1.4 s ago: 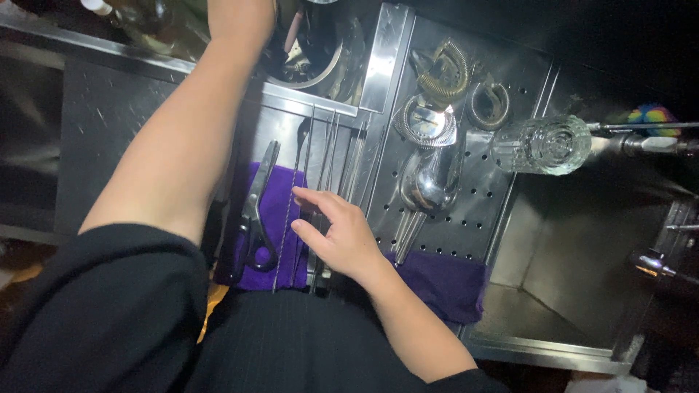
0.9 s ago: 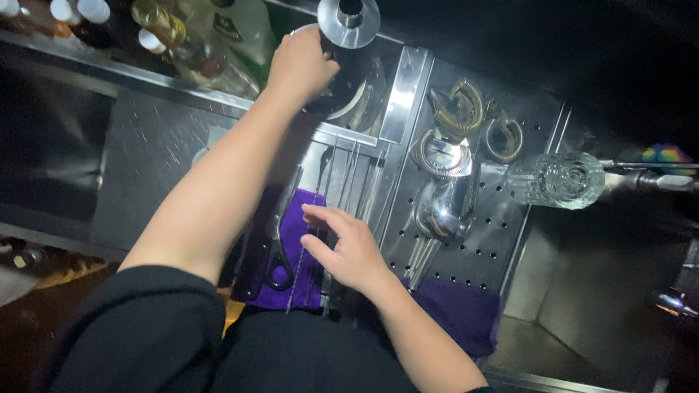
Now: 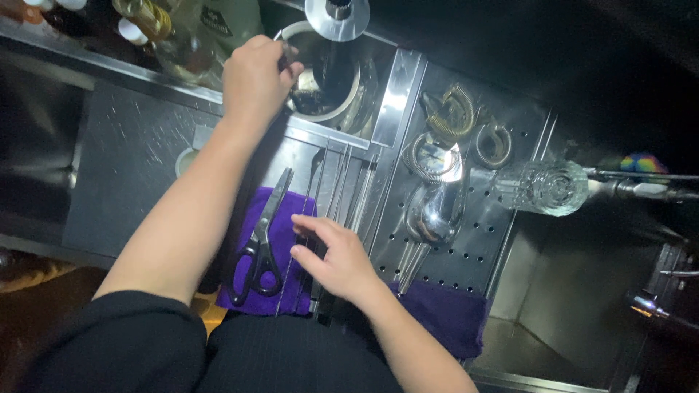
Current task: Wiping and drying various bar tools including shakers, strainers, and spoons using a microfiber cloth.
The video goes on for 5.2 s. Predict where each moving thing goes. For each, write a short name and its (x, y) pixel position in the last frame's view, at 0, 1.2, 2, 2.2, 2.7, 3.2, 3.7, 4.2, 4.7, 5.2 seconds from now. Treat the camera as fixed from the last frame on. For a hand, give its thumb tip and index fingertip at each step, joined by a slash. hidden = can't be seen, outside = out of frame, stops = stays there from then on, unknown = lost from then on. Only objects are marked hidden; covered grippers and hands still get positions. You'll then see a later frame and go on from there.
steel cocktail strainer with pointed tabs: hidden hidden (422, 184) (436, 149) (435, 159) stops
left hand: (297, 66)/(288, 63) (320, 104)/(302, 106) (393, 196)/(406, 176) (406, 169)/(421, 155) (387, 179)/(417, 162) (297, 202)/(298, 183) (314, 64)/(310, 50) (335, 83)/(332, 77) (294, 263)/(294, 256) (276, 349)/(284, 344)
right hand: (295, 249)/(292, 219) (310, 257)/(303, 228) (439, 207)/(456, 182) (445, 185)/(474, 164) (423, 211)/(472, 195) (358, 235)/(390, 205) (376, 233)/(400, 204) (368, 226)/(392, 197) (353, 256)/(352, 236) (287, 342)/(281, 330)

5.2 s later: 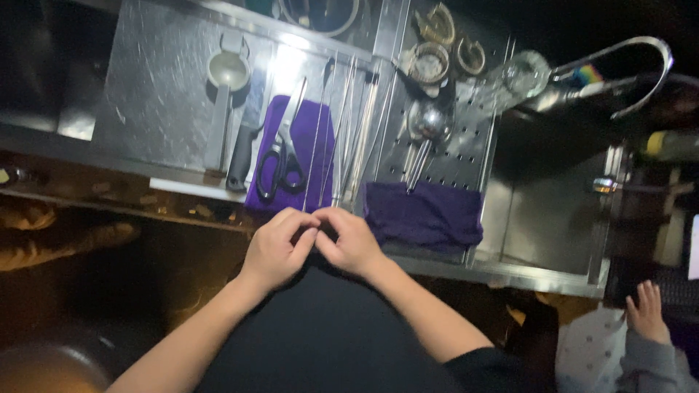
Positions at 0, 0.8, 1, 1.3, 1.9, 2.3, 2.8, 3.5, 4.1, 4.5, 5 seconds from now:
long bent-tip steel tweezers: (369, 147) (369, 147) (369, 147) (369, 147) (369, 147) (366, 149) (413, 149) (299, 157) (349, 181) (266, 150) (233, 150)
left hand: (310, 227)/(317, 223) (287, 218)/(292, 212) (300, 203)/(304, 196) (301, 185)/(306, 178) (317, 184)/(318, 177) (331, 195)/(322, 173) (324, 184)/(320, 165) (320, 179)/(326, 175) (356, 182)/(371, 190) (273, 193)/(271, 184) (261, 213)/(243, 216)
right hand: (317, 230)/(310, 219) (332, 242)/(328, 232) (336, 225)/(330, 215) (344, 195)/(324, 184) (337, 175)/(324, 172) (341, 174)/(332, 174) (436, 159)/(437, 161) (368, 208)/(360, 200) (416, 193)/(421, 189) (342, 210)/(336, 200) (281, 205)/(267, 186)

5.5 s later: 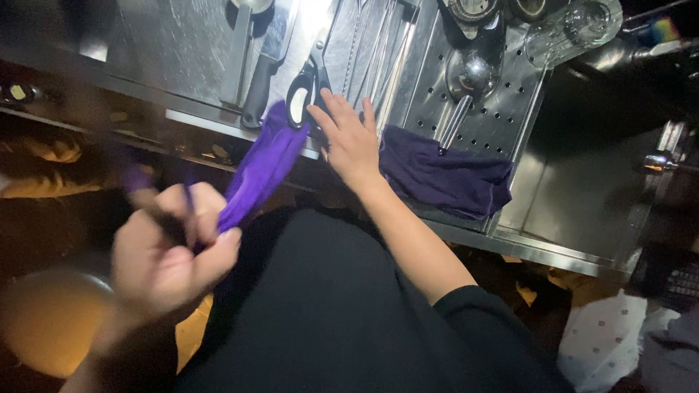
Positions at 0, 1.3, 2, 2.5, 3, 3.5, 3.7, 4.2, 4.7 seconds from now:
long bent-tip steel tweezers: (147, 175) (430, 131) (375, 123) (425, 158) (403, 135) (405, 141) (403, 123) (381, 145) (331, 12)
bright purple microfiber cloth: (262, 164) (441, 180) (588, 96) (406, 143) (501, 149) (422, 152) (390, 151) (481, 98) (415, 135)
left hand: (239, 230)/(213, 235) (403, 155)/(410, 181) (347, 169)/(335, 192) (376, 186)/(377, 178) (365, 167)/(366, 137) (365, 172)/(374, 142) (362, 168)/(369, 138) (337, 184)/(344, 158) (299, 53)/(308, 28)
right hand: (317, 132)/(312, 107) (441, 180)/(435, 177) (549, 88)/(536, 88) (451, 154)/(438, 151) (526, 134)/(532, 121) (447, 135)/(441, 123) (419, 135)/(410, 125) (493, 75)/(490, 66) (452, 125)/(445, 122)

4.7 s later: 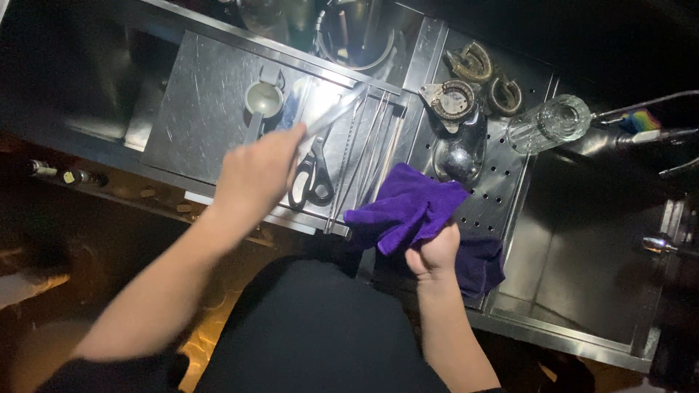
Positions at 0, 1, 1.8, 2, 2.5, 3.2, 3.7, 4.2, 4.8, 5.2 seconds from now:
long bent-tip steel tweezers: (317, 124) hidden (401, 33) stops
long straight steel tweezers: (368, 147) (368, 147) (364, 138) (375, 134) (413, 183) (412, 208) (365, 160) (398, 182) (391, 214) (302, 121)
bright purple microfiber cloth: (406, 210) (386, 207) (399, 210) (402, 211) (385, 195) (426, 181) (440, 194) (368, 211) (451, 176) (456, 201)
left hand: (294, 149)/(302, 129) (392, 18)/outside (357, 168)/(350, 169) (357, 160)/(354, 162) (377, 224)/(373, 212) (353, 242)/(339, 249) (310, 212)/(314, 222) (338, 240)/(340, 244) (333, 250)/(334, 255) (261, 157)/(273, 141)
right hand: (437, 204)/(431, 201) (408, 205)/(400, 207) (413, 226)/(407, 230) (415, 229)/(410, 234) (397, 221)/(394, 227) (470, 187)/(448, 185) (479, 201)/(473, 193) (366, 207)/(368, 203) (485, 184)/(484, 171) (487, 208)/(486, 200)

